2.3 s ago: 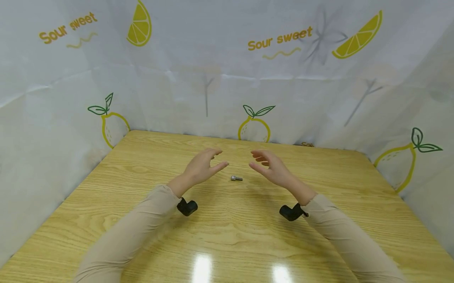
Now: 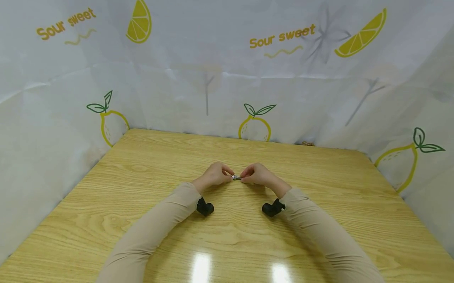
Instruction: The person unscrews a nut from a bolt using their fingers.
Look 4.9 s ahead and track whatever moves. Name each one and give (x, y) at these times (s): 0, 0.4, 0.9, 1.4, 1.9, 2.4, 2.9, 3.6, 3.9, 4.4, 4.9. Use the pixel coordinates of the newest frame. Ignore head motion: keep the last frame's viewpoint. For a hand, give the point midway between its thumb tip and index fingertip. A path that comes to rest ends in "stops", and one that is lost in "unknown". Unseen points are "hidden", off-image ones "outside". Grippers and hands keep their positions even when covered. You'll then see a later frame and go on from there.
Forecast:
silver metal bolt: (236, 178) (236, 178) (236, 177) (236, 168) stops
small silver nut: (235, 178) (235, 178) (235, 176) (234, 169) (236, 165) (237, 165) (239, 166) (239, 167) (239, 166) hidden hidden
left hand: (239, 178) (238, 179) (238, 176) (238, 169) (239, 165) stops
right hand: (246, 180) (246, 181) (246, 178) (246, 171) (247, 167) (249, 166) (247, 165) (245, 167) stops

